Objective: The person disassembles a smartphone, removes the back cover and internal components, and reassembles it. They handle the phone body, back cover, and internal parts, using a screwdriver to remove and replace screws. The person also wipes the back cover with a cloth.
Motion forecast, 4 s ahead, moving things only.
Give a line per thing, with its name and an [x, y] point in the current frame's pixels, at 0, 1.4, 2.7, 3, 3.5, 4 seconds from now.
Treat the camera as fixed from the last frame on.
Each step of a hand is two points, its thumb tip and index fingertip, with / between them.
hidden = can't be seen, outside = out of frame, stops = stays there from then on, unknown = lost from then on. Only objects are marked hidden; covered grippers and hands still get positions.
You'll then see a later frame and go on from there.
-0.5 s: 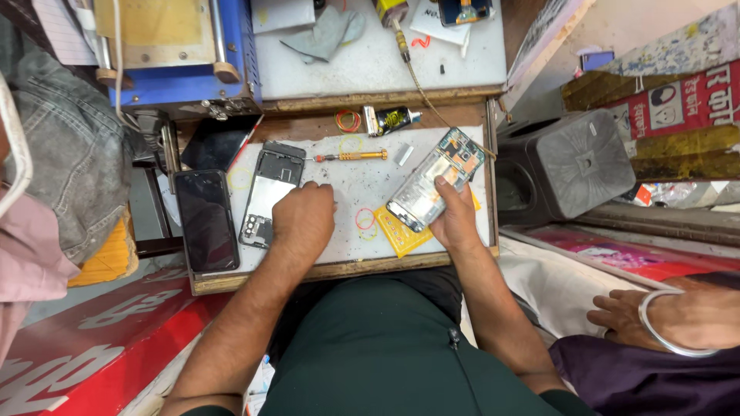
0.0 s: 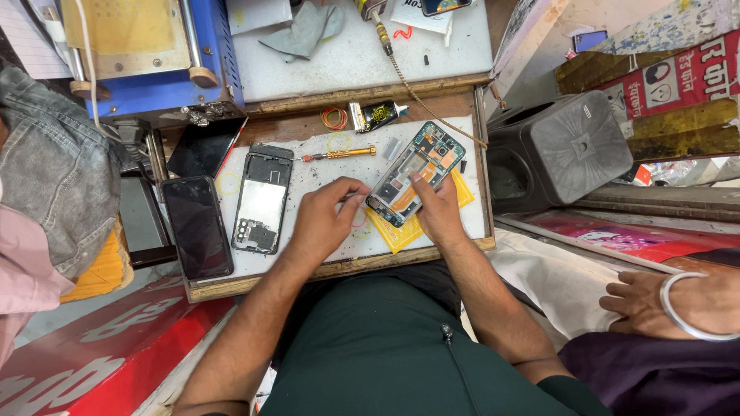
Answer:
opened smartphone body with exposed circuitry: [416, 173] [414, 174] [418, 176] [420, 176] [409, 182] [403, 187]
left hand: [361, 198]/[365, 188] [380, 186]/[379, 183] [379, 204]/[382, 189] [390, 202]/[393, 188] [382, 198]/[379, 190] [352, 197]/[351, 197]
right hand: [415, 171]/[416, 156] [405, 181]/[407, 172] [412, 182]/[416, 164] [414, 181]/[416, 163] [404, 186]/[406, 168] [399, 189]/[403, 172]

